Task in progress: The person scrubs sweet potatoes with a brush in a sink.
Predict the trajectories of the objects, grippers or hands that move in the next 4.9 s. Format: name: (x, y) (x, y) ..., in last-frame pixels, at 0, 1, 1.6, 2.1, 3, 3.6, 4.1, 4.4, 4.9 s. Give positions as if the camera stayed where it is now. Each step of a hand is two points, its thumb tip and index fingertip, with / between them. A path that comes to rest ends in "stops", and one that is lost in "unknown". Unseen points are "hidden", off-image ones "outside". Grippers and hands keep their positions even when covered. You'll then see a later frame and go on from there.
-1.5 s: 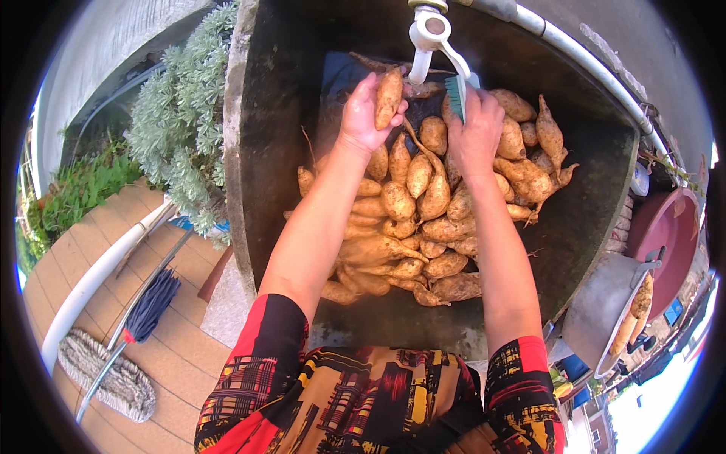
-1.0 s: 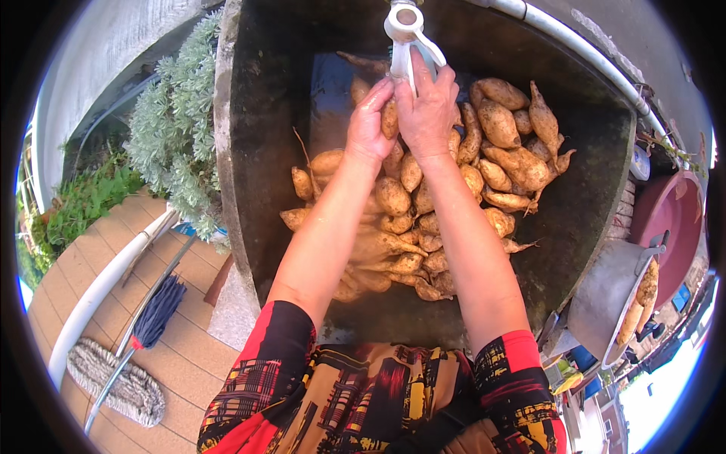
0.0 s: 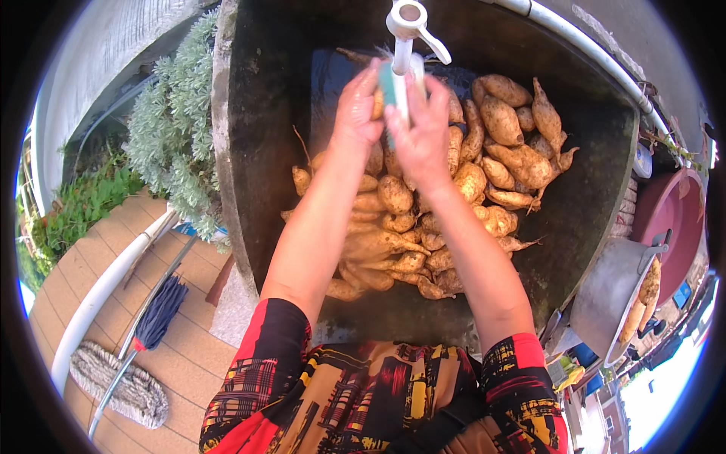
white scrub brush with teal bristles: (399, 96) (415, 80) (384, 139) (422, 136) (454, 103) (429, 102) (426, 82) (432, 74) (424, 80)
small oblong sweet potato: (378, 102) (390, 91) (373, 79) (362, 78) (640, 329) hidden hidden hidden hidden
plump oval sweet potato: hidden hidden hidden hidden (371, 87) (375, 84) (399, 104) (399, 110) (392, 106)
left hand: (375, 66)/(392, 70) (375, 60)/(394, 56) (356, 64)/(393, 59) (343, 57)/(376, 53) (376, 84)/(349, 76) (354, 68)/(382, 61) (381, 82)/(398, 75) (379, 86)/(397, 81) (379, 74)/(394, 77)
right hand: (391, 112)/(406, 74) (399, 91)/(417, 59) (373, 151)/(386, 111) (412, 157)/(423, 119) (649, 324)/(662, 318) (433, 121)/(421, 73) (385, 77)/(437, 54) (402, 69)/(447, 51) (394, 82)/(439, 53)

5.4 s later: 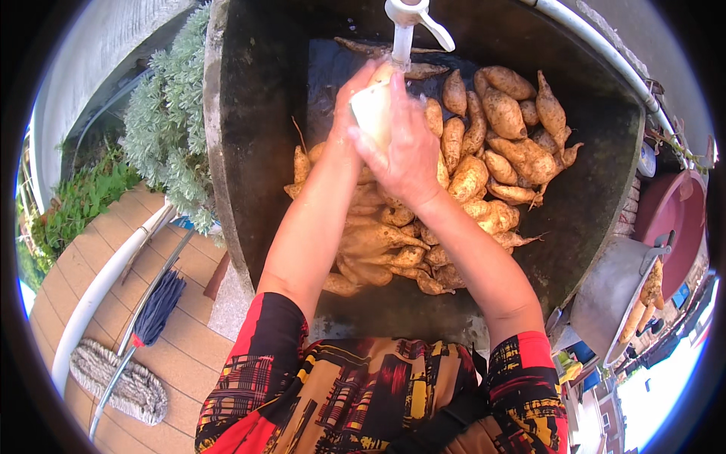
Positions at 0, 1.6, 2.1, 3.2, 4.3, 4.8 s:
white scrub brush with teal bristles: (372, 116) (397, 101) (431, 79) (492, 129) (463, 103) (430, 63)
plump oval sweet potato: (383, 77) hidden (395, 93) (633, 353) hidden hidden
short speckled sweet potato: (374, 143) (374, 143) (374, 143) (374, 143) (378, 94) (411, 102)
left hand: (368, 70)/(391, 65) (374, 71)/(396, 68) (384, 71)/(399, 74) (393, 199)/(401, 178) (378, 81)/(381, 71) (394, 63)/(415, 63)
right hand: (359, 117)/(412, 64) (369, 111)/(416, 61) (407, 68)/(446, 50) (619, 345)/(649, 348) (459, 126)/(476, 89) (409, 78)/(434, 48)

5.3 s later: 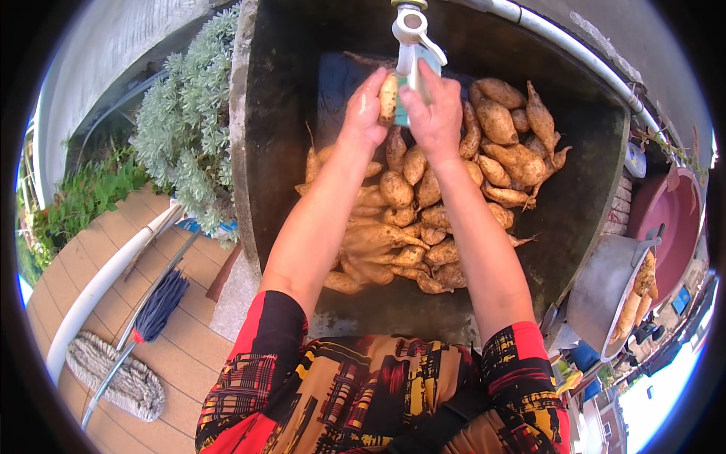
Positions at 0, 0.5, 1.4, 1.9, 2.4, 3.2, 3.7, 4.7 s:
white scrub brush with teal bristles: (415, 82) (411, 104) (411, 95) (407, 108) (407, 114) (428, 86) (465, 100) (459, 114)
short speckled sweet potato: (388, 98) (384, 92) (384, 97) (379, 104) (384, 94) (395, 97) (391, 94) (636, 305)
left hand: (376, 68)/(394, 72) (375, 65)/(395, 71) (374, 71)/(395, 71) (377, 74)/(391, 77) (375, 72)/(400, 76) (374, 68)/(402, 69) (379, 70)/(410, 77) (361, 133)/(356, 123)
right hand: (394, 101)/(415, 70) (394, 113)/(417, 81) (401, 102)/(418, 71) (394, 120)/(414, 86) (389, 132)/(416, 93) (408, 97)/(430, 68) (445, 118)/(466, 90) (638, 294)/(659, 295)

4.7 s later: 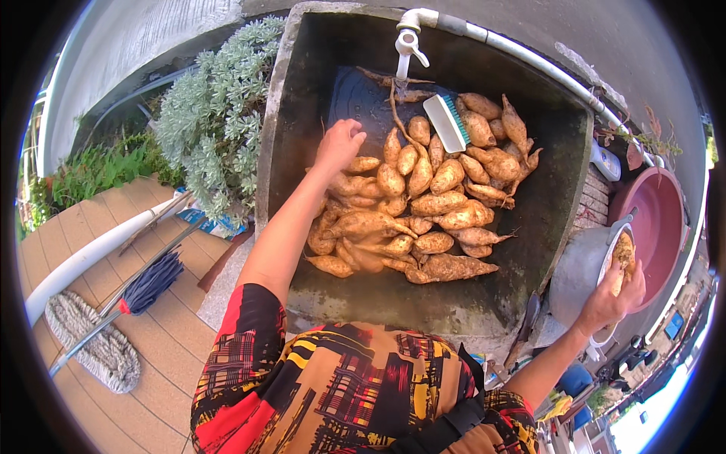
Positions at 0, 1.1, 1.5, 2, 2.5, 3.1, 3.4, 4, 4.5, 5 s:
white scrub brush with teal bristles: (447, 123) (404, 101) (397, 107) (428, 88) (424, 91) (423, 91) (380, 144) (422, 147) (455, 139) (455, 139)
thin sweet potato with a long root: (382, 79) hidden hidden (401, 108) (397, 106) (400, 105) (392, 101) (391, 109) (412, 134) (657, 315)
left hand: (364, 134)/(361, 126) (388, 104)/(399, 109) (391, 111)/(397, 109) (389, 113)/(400, 110) (383, 99)/(404, 108) (386, 80)/(405, 93) (378, 94)/(392, 101) (386, 92)/(399, 92) (398, 112)/(419, 123) (369, 174)/(375, 176)
right hand: (618, 267)/(640, 262) (387, 115)/(405, 87) (386, 118)/(400, 89) (410, 94)/(428, 71) (404, 94)/(426, 74) (406, 90)/(428, 71) (371, 147)/(387, 111) (406, 160)/(421, 127) (418, 130)/(422, 123) (649, 300)/(660, 295)

